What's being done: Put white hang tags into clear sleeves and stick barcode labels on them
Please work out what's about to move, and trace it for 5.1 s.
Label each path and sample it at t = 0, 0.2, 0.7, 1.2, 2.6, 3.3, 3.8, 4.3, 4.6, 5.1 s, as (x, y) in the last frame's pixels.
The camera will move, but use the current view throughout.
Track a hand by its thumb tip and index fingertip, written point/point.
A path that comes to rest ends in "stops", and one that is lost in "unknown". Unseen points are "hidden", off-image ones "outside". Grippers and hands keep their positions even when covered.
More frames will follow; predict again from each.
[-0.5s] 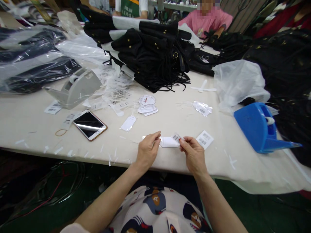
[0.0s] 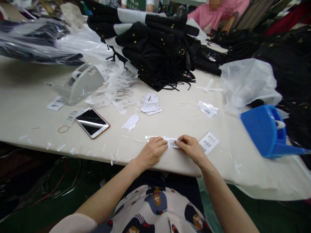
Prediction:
white hang tag in clear sleeve: (170, 142) (169, 142) (170, 143) (171, 142) (171, 142) (171, 143) (173, 145) (196, 133) (209, 113) (209, 113)
white barcode label: (173, 143) (172, 143) (173, 143) (174, 143) (173, 142) (172, 143) (185, 138) (197, 132) (210, 116) (210, 116)
left hand: (165, 148)/(169, 148) (164, 148)/(168, 148) (164, 148)/(168, 147) (165, 149)/(171, 145) (164, 145)/(164, 137) (172, 147)/(169, 139) (180, 145)/(178, 139) (182, 126)/(179, 130) (184, 105)/(184, 100) (186, 140)/(188, 141)
right hand: (176, 142)/(178, 144) (175, 141)/(178, 144) (175, 141)/(177, 144) (176, 141)/(179, 141) (178, 143)/(180, 141) (181, 145)/(180, 144) (178, 147)/(179, 143) (207, 131)/(207, 132) (224, 116)/(225, 118) (242, 157)/(234, 146)

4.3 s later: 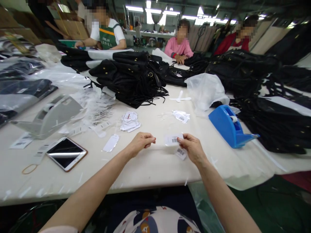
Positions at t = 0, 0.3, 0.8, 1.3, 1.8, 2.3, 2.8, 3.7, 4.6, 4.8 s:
white hang tag in clear sleeve: (173, 140) (182, 120) stops
white barcode label: (175, 139) (184, 122) stops
left hand: (157, 137)/(155, 142) (158, 117)/(158, 113) (162, 149)/(165, 149) (179, 163)/(181, 165) (90, 186)/(92, 188) (72, 188)/(71, 190) (65, 189)/(66, 190) (59, 179)/(64, 179) (62, 196)/(61, 196) (60, 195)/(54, 194)
right hand: (178, 137)/(180, 137) (192, 120)/(194, 122) (205, 153)/(200, 145) (197, 158)/(184, 147) (163, 174)/(156, 166) (162, 180)/(158, 173) (163, 183)/(160, 176) (167, 182)/(165, 176) stops

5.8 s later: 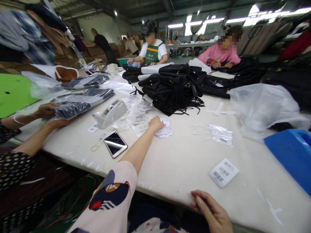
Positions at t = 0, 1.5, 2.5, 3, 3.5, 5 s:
white hang tag in clear sleeve: (163, 123) (200, 181) (183, 173) (186, 173) hidden hidden
strip of barcode labels: (224, 172) (224, 172) (224, 172) (223, 171) (210, 170) (206, 181)
left hand: (165, 125)/(160, 120) (192, 181)/(190, 186) (166, 166)/(164, 165) (170, 170)/(179, 173) (212, 178)/(208, 170) (206, 183)/(206, 184)
right hand: (199, 200)/(193, 194) (194, 178)/(195, 180) (191, 172)/(194, 178) (229, 174)/(239, 172) (220, 179)/(227, 168) (207, 186)/(202, 177)

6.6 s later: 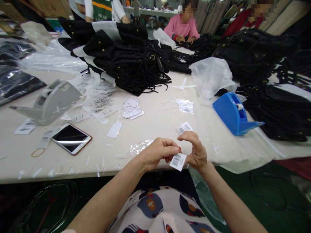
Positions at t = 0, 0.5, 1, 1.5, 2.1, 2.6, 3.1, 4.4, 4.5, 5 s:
white barcode label: (178, 161) (162, 143) (167, 139) (157, 144) (157, 145) (159, 144) hidden (157, 148) (157, 150) (167, 136)
left hand: (182, 150)/(179, 154) (160, 137)/(159, 140) (146, 142)/(146, 134) (147, 151)/(152, 149) (147, 151)/(152, 149) (147, 152)/(153, 147) (148, 153)/(153, 148) (153, 151)/(152, 146) (155, 151)/(153, 146) (162, 147)/(160, 144)
right hand: (180, 160)/(182, 139) (177, 145)/(175, 140) (169, 139)/(171, 140) (159, 142)/(161, 144) (158, 143)/(161, 144) (161, 142)/(164, 138) (153, 157)/(153, 145) (159, 147)/(160, 143) (161, 145)/(161, 142) (161, 147)/(163, 141)

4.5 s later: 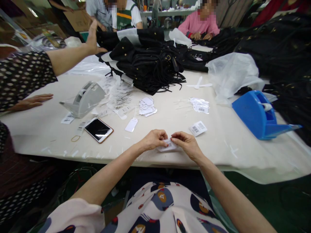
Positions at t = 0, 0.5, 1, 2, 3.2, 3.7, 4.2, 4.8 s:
white hang tag in clear sleeve: (168, 145) (169, 144) (189, 121) (200, 108) stops
white barcode label: (170, 145) (180, 133) (191, 122) (201, 109) stops
white hang tag in clear sleeve: hidden hidden hidden (146, 101) (152, 107) (163, 119) (161, 125) (169, 136)
left hand: (168, 145)/(166, 141) (175, 142)/(172, 139) (174, 125)/(173, 129) (146, 104)/(148, 99) (149, 107)/(153, 103) (152, 132)/(154, 134) (165, 133)/(165, 135) (169, 142)/(168, 146)
right hand: (173, 140)/(174, 138) (174, 142)/(175, 137) (193, 121)/(197, 118) (206, 128)/(205, 126) (158, 109)/(157, 108) (171, 121)/(170, 122) (169, 131)/(170, 130) (171, 131)/(172, 132)

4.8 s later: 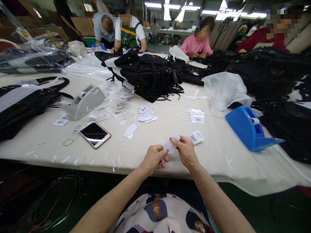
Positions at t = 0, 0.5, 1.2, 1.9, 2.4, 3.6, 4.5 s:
strip of barcode labels: (196, 138) (196, 138) (196, 138) (196, 137) (181, 143) (187, 156) (180, 153)
left hand: (169, 150)/(168, 155) (170, 144)/(169, 147) (156, 149)/(151, 153) (158, 152)/(163, 153) (178, 150)/(177, 143) (183, 159)/(185, 159) (181, 158)/(182, 161)
right hand: (172, 139)/(172, 140) (173, 141)/(172, 141) (177, 144)/(176, 148) (196, 140)/(204, 141) (183, 152)/(189, 142) (185, 159)/(182, 152) (185, 155)/(183, 155)

